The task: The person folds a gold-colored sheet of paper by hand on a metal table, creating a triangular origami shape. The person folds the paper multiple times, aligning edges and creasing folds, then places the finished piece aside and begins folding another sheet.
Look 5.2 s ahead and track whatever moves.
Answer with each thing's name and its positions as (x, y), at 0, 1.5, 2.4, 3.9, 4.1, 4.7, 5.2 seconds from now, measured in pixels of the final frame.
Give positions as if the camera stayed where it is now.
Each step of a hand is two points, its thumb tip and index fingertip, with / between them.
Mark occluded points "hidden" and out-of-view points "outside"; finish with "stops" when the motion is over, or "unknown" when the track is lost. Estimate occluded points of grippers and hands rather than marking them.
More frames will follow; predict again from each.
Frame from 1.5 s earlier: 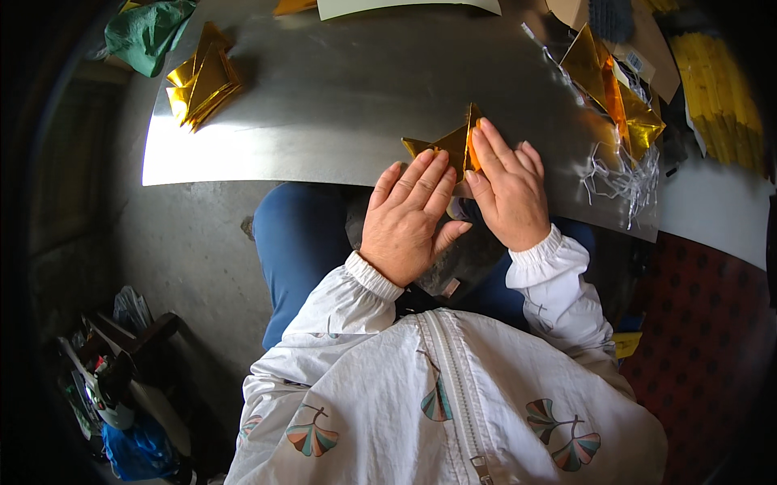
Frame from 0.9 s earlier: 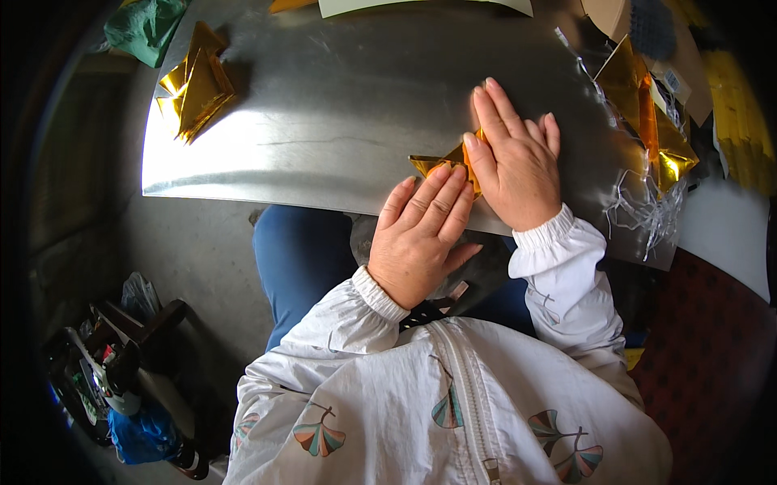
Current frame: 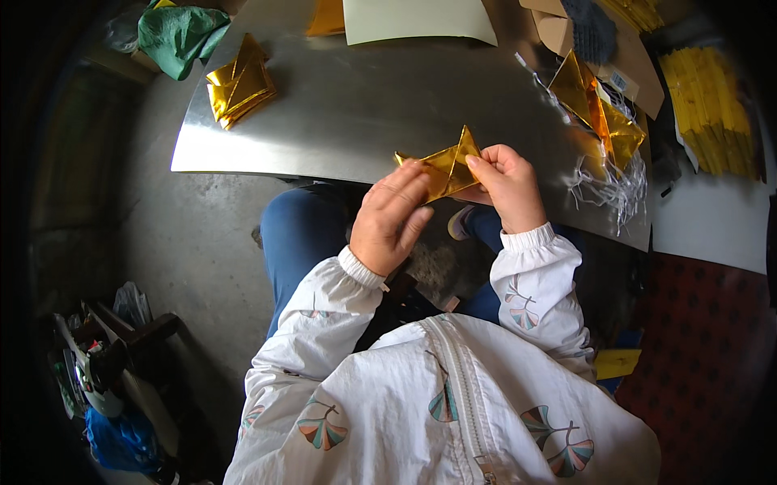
folded gold origami piece: (444, 171) (304, 156) (256, 87) (241, 83) stops
gold foil sheet with white back: (419, 17) (419, 17) (419, 17) (402, 10) (414, 35) (416, 136) (405, 142)
left hand: (425, 210)/(422, 172) (260, 122)/(266, 137) (267, 112)/(260, 89) (266, 115)/(248, 82) (322, 128)/(307, 78) (341, 190)/(349, 178) (316, 157)/(307, 167)
right hand: (469, 157)/(471, 165) (315, 148)/(310, 149) (273, 76)/(292, 70) (430, 33)/(420, 29) (446, 64)/(440, 57) (506, 195)/(499, 181) (492, 141)/(497, 157)

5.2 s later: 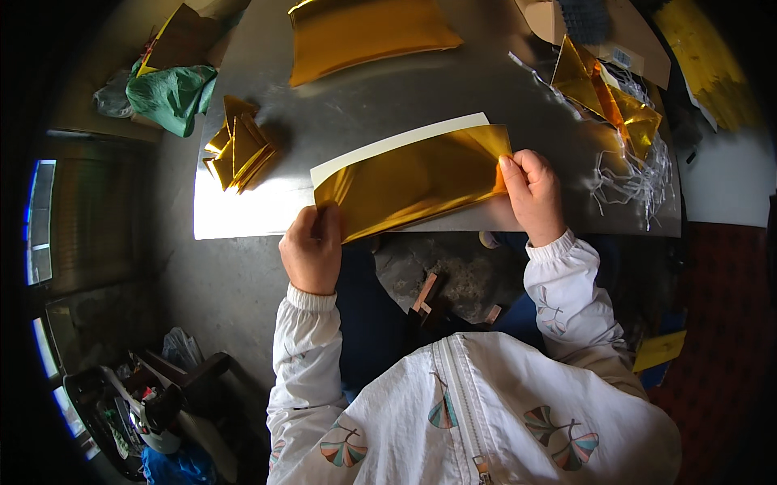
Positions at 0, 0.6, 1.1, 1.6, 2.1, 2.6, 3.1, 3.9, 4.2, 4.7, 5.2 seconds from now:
gold foil sheet with white back: (413, 177) (407, 167) (403, 164) (399, 164) (393, 174) (390, 173) (390, 174) (391, 173) (393, 168) (388, 173) (403, 164)
left hand: (329, 208)/(323, 218) (325, 198)/(321, 217) (321, 200)/(319, 217) (324, 199)/(322, 217) (325, 197)/(325, 220) (326, 196)/(326, 219) (324, 197)/(325, 222) (323, 196)/(323, 223) (320, 195)/(319, 221) (320, 192)/(314, 217) (394, 182)/(390, 157)
right hand: (502, 158)/(511, 173) (489, 145)/(503, 166) (484, 141)/(503, 161) (484, 141)/(505, 158) (493, 137)/(513, 156) (492, 136)/(514, 154) (490, 134)/(512, 152) (488, 135)/(510, 153) (485, 137)/(501, 134) (447, 155)/(463, 139) (438, 156)/(459, 145)

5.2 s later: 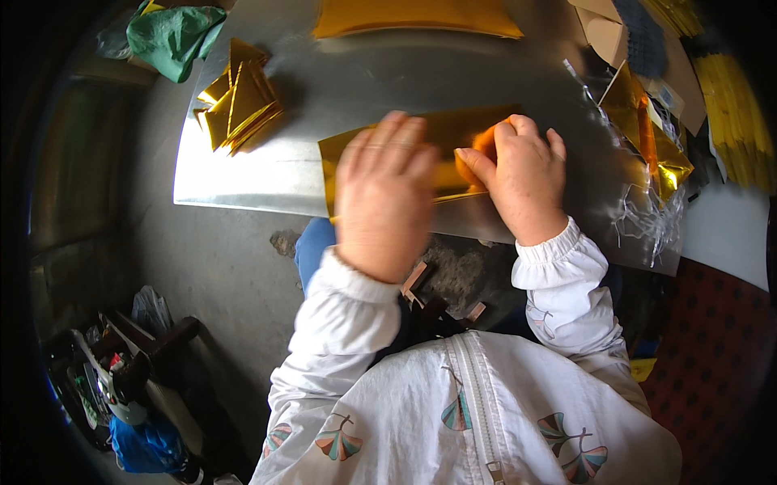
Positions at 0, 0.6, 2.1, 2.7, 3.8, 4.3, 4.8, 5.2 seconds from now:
gold foil sheet with white back: (437, 154) (410, 158) (452, 156) (446, 157) (493, 141) (485, 131) stops
left hand: (422, 172)/(422, 142) (428, 265)/(411, 194) (464, 165)/(454, 115) (399, 229)/(416, 170) (468, 110)/(446, 97) (490, 202)/(497, 148) (492, 200)/(496, 144) (498, 188)/(488, 132)
right hand: (471, 150)/(496, 143) (466, 144)/(497, 143) (558, 166)/(585, 142) (457, 228)/(492, 164) (497, 186)/(508, 193) (500, 183)/(508, 190) (507, 195)/(513, 192) (507, 205)/(513, 192)

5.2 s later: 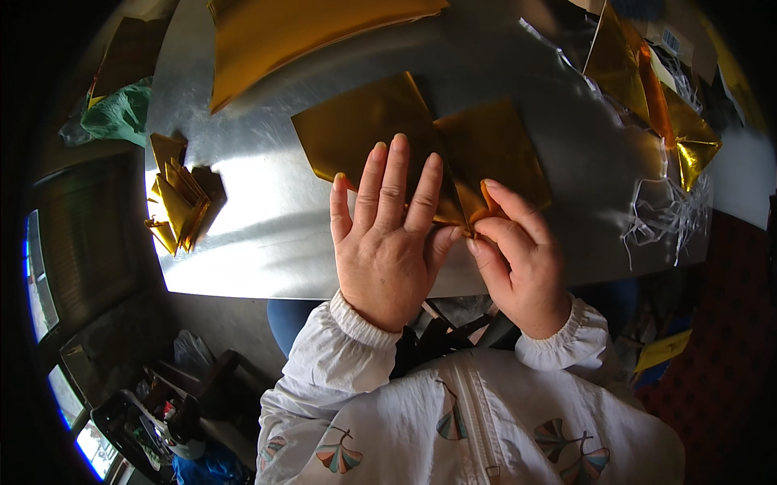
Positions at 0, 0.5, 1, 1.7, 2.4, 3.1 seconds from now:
right hand: (475, 241)/(480, 224) (479, 238)/(482, 227) (476, 240)/(470, 207) (475, 237)/(470, 201) stops

